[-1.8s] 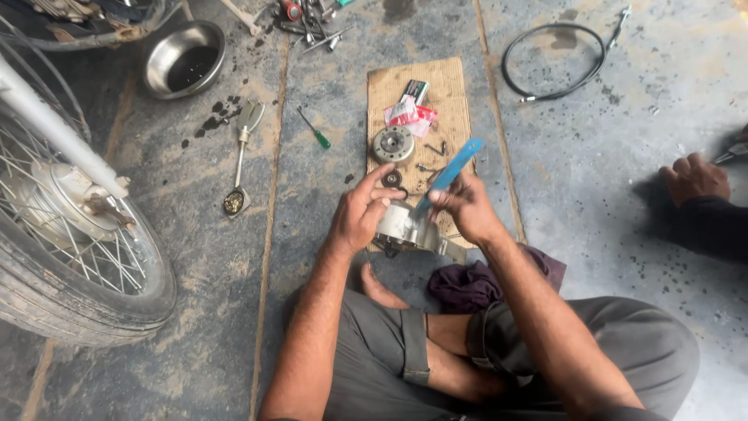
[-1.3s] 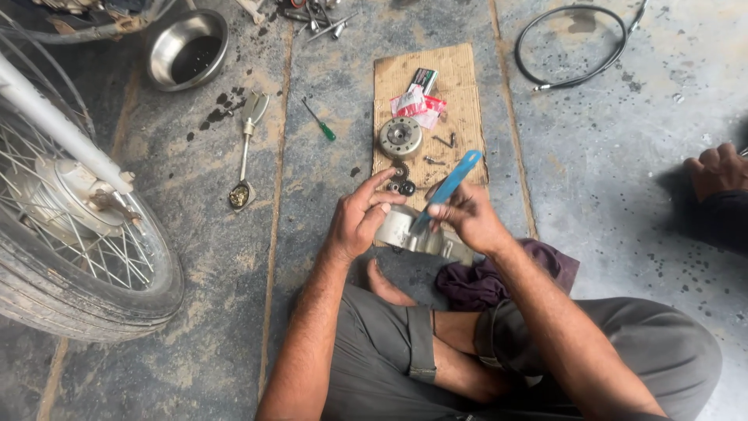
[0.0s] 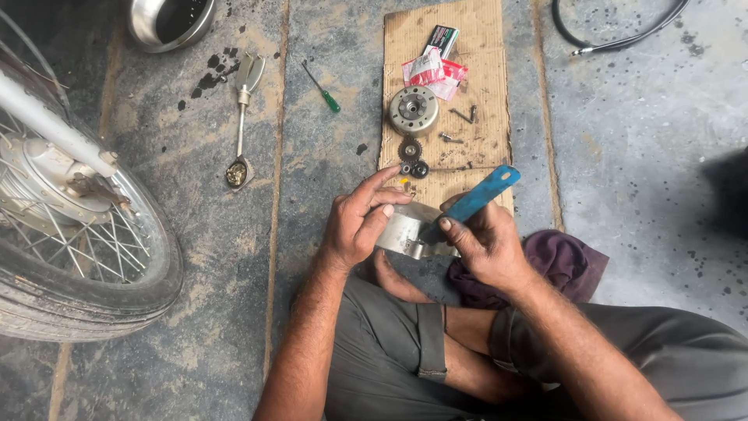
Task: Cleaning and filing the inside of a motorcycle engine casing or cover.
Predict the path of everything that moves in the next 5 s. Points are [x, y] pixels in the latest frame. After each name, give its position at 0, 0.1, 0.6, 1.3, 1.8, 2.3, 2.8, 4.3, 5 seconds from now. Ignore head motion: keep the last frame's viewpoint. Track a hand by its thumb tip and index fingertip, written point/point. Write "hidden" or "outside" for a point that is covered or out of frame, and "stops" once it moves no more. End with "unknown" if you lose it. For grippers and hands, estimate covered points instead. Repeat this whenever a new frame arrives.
silver metal engine cover: [416, 232] [418, 229] [416, 237] [424, 241] [422, 244] [429, 243] [435, 247] [421, 240] [430, 233]
blue hacksaw blade: [470, 202] [477, 194] [463, 208] [478, 192] [484, 222] [499, 245] [498, 256] [484, 247] [518, 201]
left hand: [386, 207]/[395, 164] [387, 208]/[395, 165] [389, 213]/[399, 170] [393, 222]/[404, 180] [399, 238]/[412, 203] [408, 246]/[416, 212] [408, 245]/[418, 209] [390, 224]/[393, 186] [378, 213]/[368, 175]
right hand: [447, 220]/[450, 208] [446, 219]/[450, 206] [442, 228]/[442, 213] [459, 218]/[455, 205] [460, 246]/[459, 237] [465, 267]/[463, 259] [459, 278]/[459, 272] [452, 252]/[454, 242] [516, 218]/[524, 202]

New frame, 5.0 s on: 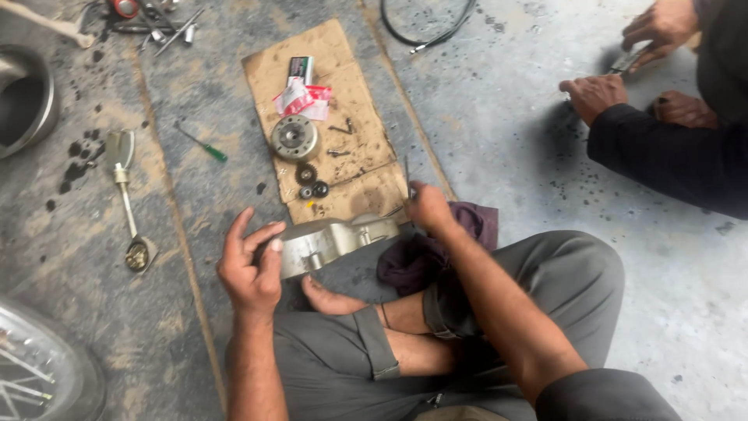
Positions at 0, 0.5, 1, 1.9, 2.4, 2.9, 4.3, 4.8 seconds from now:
silver metal engine cover: [327, 242] [320, 235] [321, 235] [322, 234] [319, 234] [312, 232] [321, 230] [328, 228]
left hand: [270, 242]/[247, 210] [263, 234]/[237, 204] [269, 230]/[242, 202] [269, 227]/[240, 201] [270, 228]/[241, 200] [268, 224]/[237, 194] [273, 216]/[239, 190] [279, 215]/[245, 190]
right hand: [410, 200]/[412, 184] [421, 261]/[421, 262] [418, 260]/[411, 254] [416, 267]/[414, 265] [413, 279]/[413, 275] [414, 267]/[411, 265] [409, 243]/[408, 224] [404, 245]/[404, 223]

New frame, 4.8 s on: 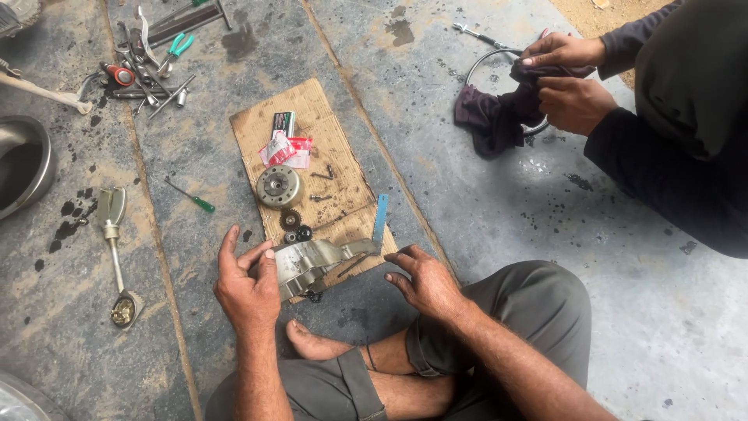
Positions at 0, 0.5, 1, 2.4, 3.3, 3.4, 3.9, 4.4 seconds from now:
silver metal engine cover: [313, 264] [312, 263] [314, 263] [295, 252] [294, 245] stops
left hand: [266, 252]/[234, 229] [265, 252]/[232, 228] [266, 253]/[233, 229] [254, 223]/[224, 200] [249, 217]/[218, 196] [249, 218]/[218, 197] [244, 219]/[212, 199] [243, 219]/[213, 199]
right hand: [387, 279]/[387, 258] [386, 276]/[389, 250] [388, 271]/[392, 249] [391, 275]/[387, 272] [379, 280]/[373, 272] [380, 280]/[372, 271] [371, 287]/[370, 270] [363, 286]/[367, 269]

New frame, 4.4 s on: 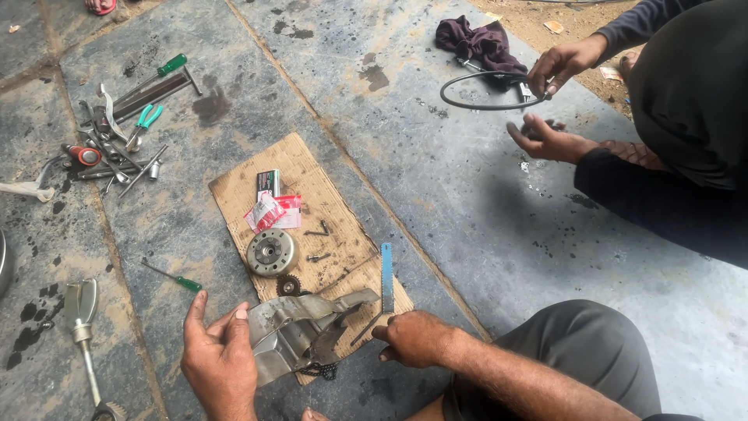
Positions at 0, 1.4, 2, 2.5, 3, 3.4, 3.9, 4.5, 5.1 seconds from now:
silver metal engine cover: [299, 332] [297, 331] [308, 329] [291, 333] [284, 326] [292, 328] [283, 323] [301, 307] [304, 304]
blue hacksaw blade: [387, 277] [387, 277] [387, 277] [387, 277] [387, 277] [389, 275] [399, 258] [390, 290] [390, 264]
left hand: [239, 313]/[202, 295] [239, 308]/[198, 294] [255, 307]/[213, 289] [240, 306]/[201, 290] [242, 302]/[200, 282] [259, 299]/[223, 277] [253, 297]/[227, 281] [297, 282]/[260, 266] [289, 282]/[256, 265]
right hand: [381, 362]/[381, 338] [377, 362]/[374, 334] [397, 334]/[383, 325] [393, 340]/[382, 320] [402, 290]/[402, 271] [380, 290]/[405, 291] [396, 267]/[401, 273] [372, 283]/[369, 275] [378, 278]/[376, 269]

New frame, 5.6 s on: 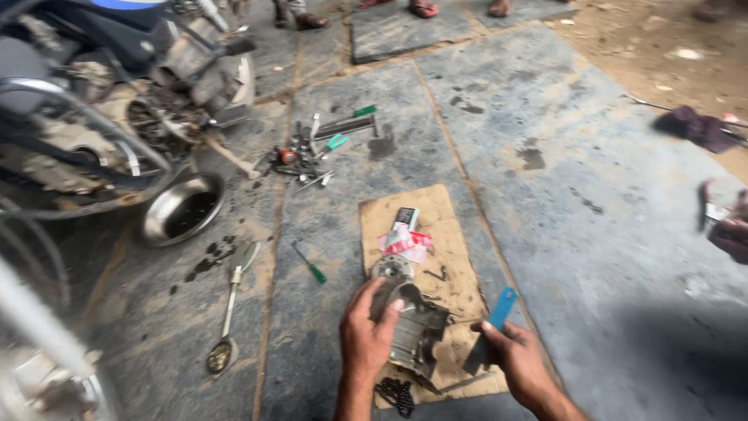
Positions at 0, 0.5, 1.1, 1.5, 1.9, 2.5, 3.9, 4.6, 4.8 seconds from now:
silver metal engine cover: [411, 330] [390, 324] [386, 323] [392, 326] [403, 320] [422, 321] [485, 352] stops
blue hacksaw blade: [491, 329] [503, 327] [501, 324] [503, 322] [501, 327] [505, 323] [559, 304] [562, 321] [562, 323]
left hand: [399, 299]/[380, 276] [354, 295]/[331, 274] [342, 299]/[314, 274] [360, 311]/[324, 264] [388, 293]/[349, 264] [444, 316]/[393, 274] [505, 410]/[461, 290] [515, 408]/[458, 292] [515, 407]/[459, 291]
right hand: [486, 326]/[477, 328] [502, 326]/[487, 323] [514, 315]/[493, 319] [512, 315]/[494, 317] [506, 321]/[493, 317] [511, 319]/[498, 312] [558, 296]/[556, 283] [554, 319]/[568, 304] [556, 324]/[570, 310]

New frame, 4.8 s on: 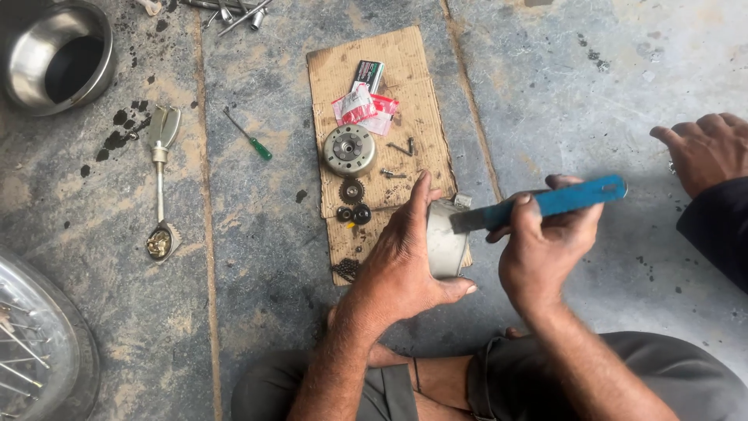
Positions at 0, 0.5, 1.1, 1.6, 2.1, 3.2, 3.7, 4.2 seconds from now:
silver metal engine cover: [445, 237] [443, 237] [373, 213] [339, 206] [345, 210] [400, 215] [372, 204] [363, 208]
blue hacksaw blade: [538, 205] [531, 204] [614, 173] [591, 174] [560, 174] [512, 179] [482, 169] [482, 169]
left hand: [470, 292]/[418, 170] [467, 288]/[417, 170] [378, 225]/[305, 143] [293, 209]/[210, 154] [306, 216]/[255, 143] [370, 193]/[381, 175] [340, 220]/[328, 172] [331, 204]/[319, 152]
right hand: [531, 205]/[550, 189] [520, 200]/[543, 182] [603, 177]/[626, 158] [585, 173]/[605, 154] [558, 164]/[562, 159] [514, 172]/[513, 163] [484, 162]/[482, 154] [485, 176]/[480, 171]

